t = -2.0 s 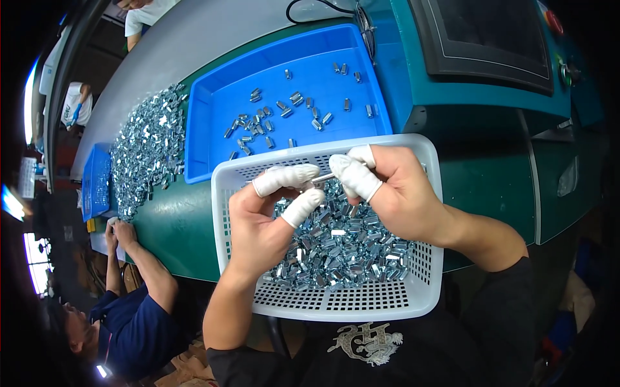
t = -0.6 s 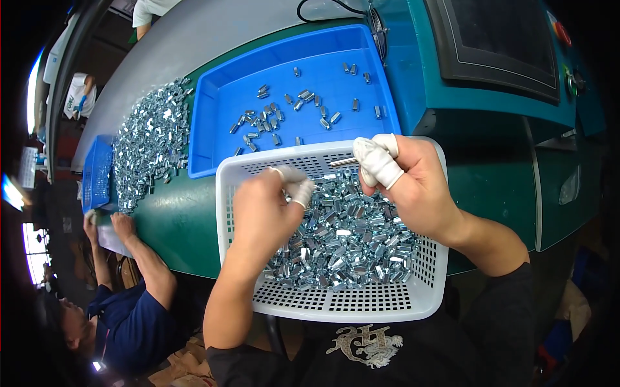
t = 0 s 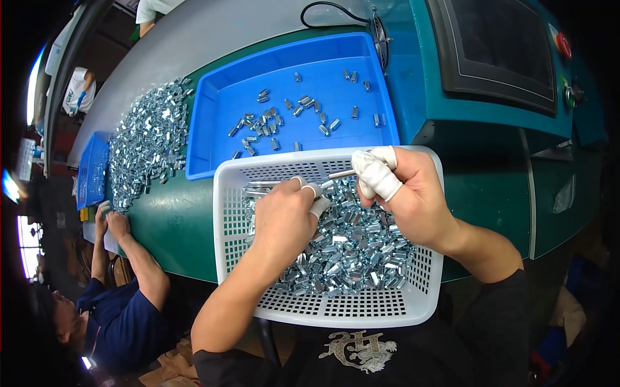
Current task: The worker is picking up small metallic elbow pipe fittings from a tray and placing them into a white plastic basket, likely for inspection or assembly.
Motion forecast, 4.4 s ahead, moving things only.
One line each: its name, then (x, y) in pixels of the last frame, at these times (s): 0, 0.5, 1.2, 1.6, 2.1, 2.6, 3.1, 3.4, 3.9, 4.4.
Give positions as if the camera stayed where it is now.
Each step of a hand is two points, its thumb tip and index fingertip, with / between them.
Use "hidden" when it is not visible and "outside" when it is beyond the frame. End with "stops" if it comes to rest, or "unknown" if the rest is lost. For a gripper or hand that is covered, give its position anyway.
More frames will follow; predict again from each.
steel gauge pin: (343, 174) (343, 184) (343, 195) (342, 172) (345, 175) (347, 176) (344, 174) (345, 188) (350, 180) (350, 173)
small metal fitting: (326, 185) (326, 188) (327, 200) hidden hidden hidden hidden hidden hidden hidden
small metal fitting: hidden hidden hidden hidden hidden hidden (323, 179) (334, 192) (332, 186) hidden
left hand: (322, 205)/(315, 196) (334, 200)/(327, 181) (335, 214)/(330, 197) (292, 156)/(280, 137) (326, 191)/(311, 196) (334, 192)/(324, 190) (321, 192)/(326, 173) (325, 200)/(336, 181) (322, 196)/(332, 179) (347, 215)/(334, 196)
right hand: (363, 159)/(356, 185) (359, 173)/(363, 201) (351, 181)/(358, 207) (358, 166)/(364, 187) (359, 173)/(353, 182) (361, 166)/(368, 192) (365, 161)/(361, 187) (357, 173)/(361, 206) (360, 169)/(369, 202) (368, 159)/(369, 190)

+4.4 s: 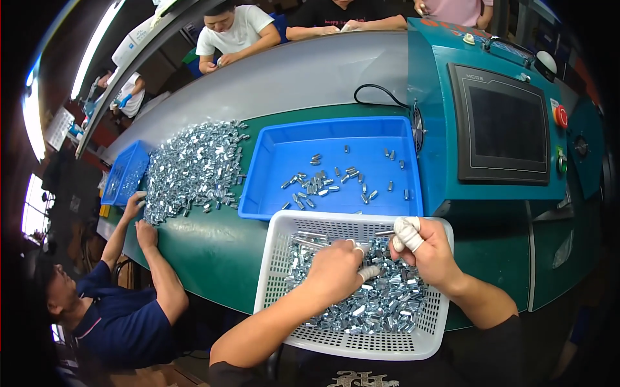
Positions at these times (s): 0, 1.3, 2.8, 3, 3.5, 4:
small metal fitting: hidden (365, 235) (374, 246) (374, 242) (372, 237) hidden
left hand: (373, 269)/(365, 252) (361, 249)/(364, 228) (374, 255)/(372, 243) (374, 253)/(372, 240) (374, 249)/(371, 237) (353, 218)/(347, 207)
right hand: (400, 225)/(397, 247) (397, 222)/(392, 246) (395, 233)/(398, 257) (398, 232)/(397, 256) (401, 229)/(400, 253) (410, 217)/(408, 248)

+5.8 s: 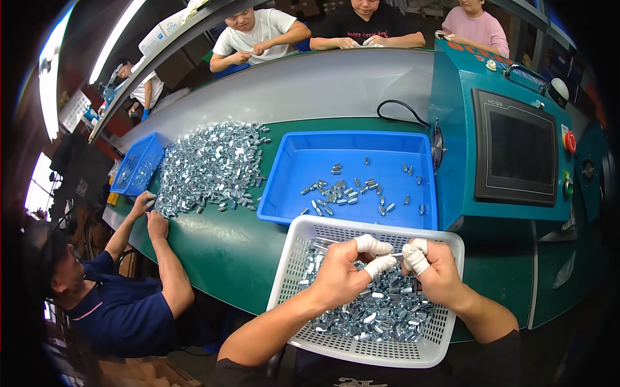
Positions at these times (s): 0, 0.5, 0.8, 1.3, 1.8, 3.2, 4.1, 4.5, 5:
steel gauge pin: (398, 254) (402, 254) (403, 253) (413, 237) (406, 244) (401, 247) (408, 249) (416, 236) (404, 245)
left hand: (389, 261)/(387, 251) (394, 262)/(390, 252) (395, 263)/(393, 253) (372, 215)/(362, 202) (394, 280)/(382, 267) (387, 256)/(391, 242) (393, 258)/(398, 246) (374, 223)/(365, 203) (395, 279)/(384, 268)
right hand: (408, 249)/(408, 269) (410, 247)/(412, 270) (413, 247)/(412, 269) (426, 232)/(424, 257) (420, 235)/(417, 260) (414, 239)/(413, 261) (416, 241)/(416, 262) (430, 228)/(426, 252) (416, 238)/(415, 259)

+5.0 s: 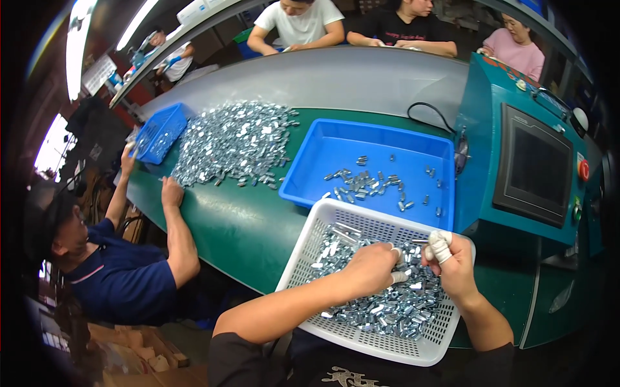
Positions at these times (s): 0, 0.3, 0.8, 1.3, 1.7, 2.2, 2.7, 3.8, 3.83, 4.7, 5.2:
steel gauge pin: (420, 242) (422, 244) (419, 236) (417, 250) (417, 250) (427, 228) (423, 237) (423, 245) (423, 246) (426, 232) (419, 237)
small metal fitting: hidden hidden (404, 238) (406, 250) (406, 251) (383, 209) hidden hidden hidden hidden hidden
left hand: (405, 276)/(395, 263) (401, 279)/(399, 273) (401, 248)/(405, 232) (402, 257)/(406, 246) (404, 257)/(405, 249) (385, 217)/(381, 210) (395, 255)/(385, 250) (412, 252)/(415, 242) (413, 253)/(415, 243) (384, 256)/(387, 251) (395, 247)/(395, 235)
right hand: (433, 236)/(429, 257) (433, 237)/(429, 259) (434, 230)/(428, 252) (430, 242)/(425, 265) (428, 241)/(425, 264) (440, 226)/(433, 250) (438, 230)/(436, 254) (434, 242)/(430, 261) (434, 241)/(430, 262) (440, 229)/(433, 252) (432, 233)/(424, 253)

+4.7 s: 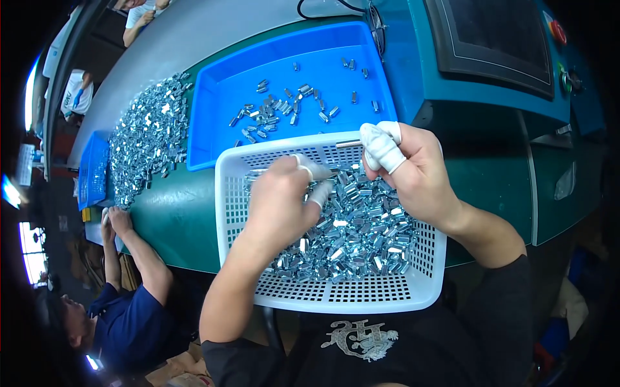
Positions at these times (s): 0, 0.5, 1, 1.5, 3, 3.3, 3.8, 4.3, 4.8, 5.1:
steel gauge pin: (350, 144) (343, 153) (343, 168) (349, 163) (342, 157) (342, 164) (335, 175) (334, 171) (353, 154) (347, 156)
small metal fitting: hidden (324, 163) (331, 171) (336, 168) hidden hidden hidden hidden hidden hidden
left hand: (322, 187)/(322, 180) (321, 176)/(315, 161) (327, 184)/(328, 167) (330, 179)/(328, 162) (331, 201)/(339, 187) (317, 178)/(314, 161) (319, 185)/(321, 173) (322, 181)/(316, 166) (323, 165)/(318, 149) (363, 212)/(347, 198)
right hand: (369, 133)/(373, 167) (360, 142)/(361, 173) (357, 160)/(359, 184) (361, 147)/(367, 179) (358, 143)/(359, 174) (358, 155)/(356, 181) (352, 171)/(349, 183) (346, 168)/(337, 174) (370, 147)/(371, 173) (362, 143)/(370, 171)

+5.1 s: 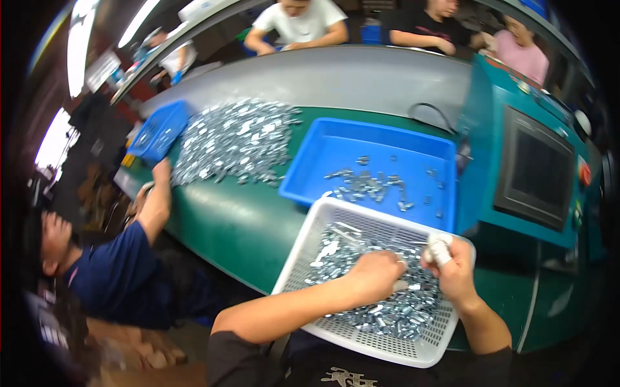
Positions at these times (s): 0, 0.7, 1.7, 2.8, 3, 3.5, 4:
steel gauge pin: (420, 243) (431, 240) (417, 248) (422, 244) (420, 247) (431, 238) (443, 238)
small metal fitting: hidden (418, 245) (405, 247) hidden hidden hidden hidden
left hand: (405, 287)/(396, 273) (417, 256)/(416, 242) (406, 255)/(408, 244) (385, 254)/(388, 250) (384, 253)/(387, 250) (403, 249)/(402, 242) (419, 251)/(424, 246)
right hand: (434, 238)/(430, 258) (443, 236)/(439, 256) (430, 243)/(422, 265) (435, 240)/(426, 256) (435, 241)/(428, 259) (447, 233)/(441, 252) (453, 229)/(445, 245)

